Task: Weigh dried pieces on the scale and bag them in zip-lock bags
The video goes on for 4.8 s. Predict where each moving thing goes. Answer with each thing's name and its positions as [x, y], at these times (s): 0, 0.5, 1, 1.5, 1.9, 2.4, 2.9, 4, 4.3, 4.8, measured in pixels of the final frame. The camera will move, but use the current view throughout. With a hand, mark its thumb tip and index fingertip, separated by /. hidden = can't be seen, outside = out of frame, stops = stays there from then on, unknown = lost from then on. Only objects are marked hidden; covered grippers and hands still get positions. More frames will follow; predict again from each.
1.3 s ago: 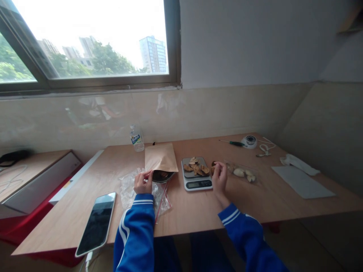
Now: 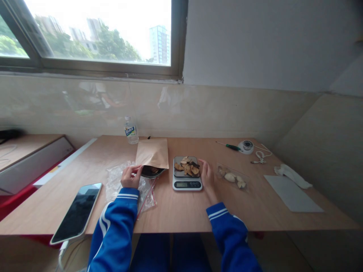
dark brown dried piece: [197, 165] [194, 164] [194, 165] [194, 165] [208, 166] [208, 165] hidden hidden [205, 167] [214, 166]
curled brown dried piece: [195, 171] [195, 171] [192, 172] [194, 172] [204, 170] [204, 172] [206, 169] [195, 170] stops
right hand: [205, 163]/[199, 161] [199, 166]/[196, 166] [196, 168]/[195, 165] [195, 171]/[197, 169] [209, 169]/[212, 167] [214, 171]/[214, 165] [205, 168]/[205, 166] [206, 170]/[204, 163] [205, 168]/[204, 161] [199, 164]/[197, 161]

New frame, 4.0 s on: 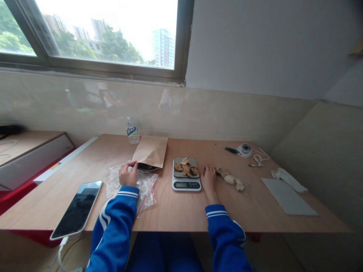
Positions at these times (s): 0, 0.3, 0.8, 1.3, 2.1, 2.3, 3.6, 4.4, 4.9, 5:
clear zip-lock bag with red seal: hidden hidden hidden hidden [143, 189] [143, 190] [168, 188] [173, 194] [177, 191] [177, 191]
bunch of tan dried pieces: [184, 167] [184, 167] [184, 167] [184, 167] [184, 167] [184, 167] [184, 167] [186, 167] [189, 174] [183, 183]
dark brown dried piece: hidden [204, 168] [212, 167] stops
left hand: [136, 163]/[135, 162] [136, 163]/[135, 162] [137, 163]/[136, 162] [137, 164]/[136, 162] [146, 195]/[144, 191] [145, 194]/[144, 193] [155, 195]/[153, 192] [170, 201]/[166, 200] [175, 194]/[172, 193] [176, 195]/[173, 194]
right hand: [205, 171]/[203, 165] [204, 169]/[203, 163] [199, 165]/[196, 162] [206, 165]/[198, 166] [207, 166]/[200, 170] [207, 167]/[200, 171] [184, 198]/[182, 203] [191, 171]/[193, 169] [192, 168]/[189, 173] [181, 178]/[180, 183]

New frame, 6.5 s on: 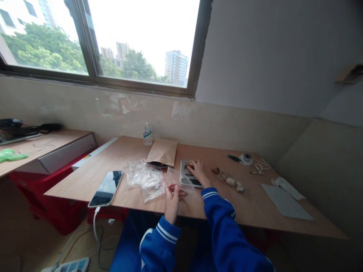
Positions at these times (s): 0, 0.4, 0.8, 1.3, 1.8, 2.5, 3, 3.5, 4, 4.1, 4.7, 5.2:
clear zip-lock bag with red seal: [178, 182] [179, 185] [179, 186] [180, 186] [197, 185] [192, 187] [192, 193] [187, 197] stops
bunch of tan dried pieces: [189, 166] [187, 165] [181, 181] [181, 189] [198, 191] [192, 190] [191, 194] [185, 199] [187, 200] [187, 199] [186, 196] [187, 196]
left hand: [178, 184]/[175, 187] [177, 188]/[174, 190] [178, 188]/[175, 189] [176, 189]/[173, 190] [173, 185]/[168, 179] [182, 181]/[183, 183] [174, 180]/[178, 183] [175, 187]/[174, 186] [174, 186]/[172, 186] [173, 186]/[172, 185] [172, 185]/[171, 186] [182, 189]/[184, 188]
right hand: [189, 167]/[190, 164] [189, 164]/[188, 165] [181, 173]/[181, 174] [186, 183]/[188, 174] [210, 186]/[203, 185] [206, 181]/[201, 182] [214, 184]/[209, 181] [204, 189]/[202, 188] [205, 188]/[204, 189] [206, 189]/[204, 189] [208, 187]/[205, 188] [188, 189]/[187, 187]

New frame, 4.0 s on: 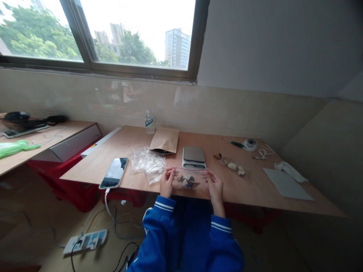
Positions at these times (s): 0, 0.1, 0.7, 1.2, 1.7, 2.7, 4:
left hand: [175, 170]/[174, 170] [175, 170]/[174, 169] [173, 169]/[173, 170] [182, 172]/[184, 171] [184, 175]/[185, 174] [179, 173]/[181, 174] [179, 172]/[179, 172]
right hand: [206, 171]/[205, 172] [206, 172]/[205, 172] [208, 170]/[205, 172] [188, 172]/[187, 171] [191, 173]/[188, 177] [185, 176]/[183, 175] [192, 175]/[190, 170]

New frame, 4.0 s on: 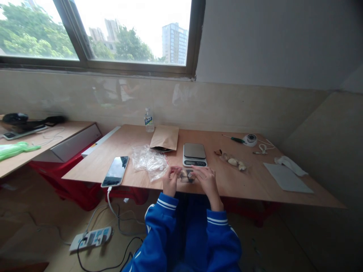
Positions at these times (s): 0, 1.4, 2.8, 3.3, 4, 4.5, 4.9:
clear zip-lock bag with red seal: [187, 176] [183, 177] [238, 166] stops
bunch of tan dried pieces: [188, 177] [182, 179] hidden [236, 168] stops
dark brown dried piece: [218, 153] [218, 153] [214, 148] [198, 150] stops
left hand: [180, 168]/[180, 169] [169, 164]/[169, 165] [177, 168]/[180, 172] [179, 170]/[182, 173] [161, 151]/[158, 144] [159, 142]/[160, 140] [163, 146]/[163, 143]
right hand: [193, 171]/[191, 166] [200, 170]/[196, 168] [213, 148]/[212, 147] [212, 161]/[208, 157] [201, 176]/[197, 175] [198, 176]/[192, 173] [171, 164]/[167, 154]

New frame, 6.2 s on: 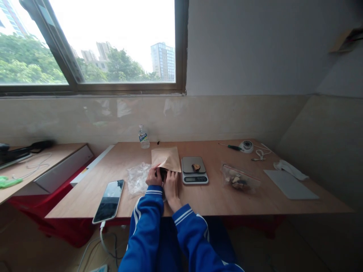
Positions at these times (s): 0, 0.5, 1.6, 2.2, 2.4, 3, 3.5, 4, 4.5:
dark brown dried piece: [196, 167] [196, 167] [196, 167] [196, 167] [196, 167] [196, 167] [206, 168] [213, 169] [194, 166]
dark rounded dried piece: hidden hidden [170, 181] [185, 160] [188, 161] stops
small brown dried piece: hidden hidden hidden [175, 185] [175, 186] [193, 170] stops
right hand: [167, 176]/[166, 171] [167, 176]/[168, 171] [173, 189]/[175, 181] [184, 180]/[183, 174] [174, 193]/[172, 185] [193, 174]/[194, 166] [208, 177]/[208, 167] [211, 169]/[210, 165] [196, 178]/[190, 176]

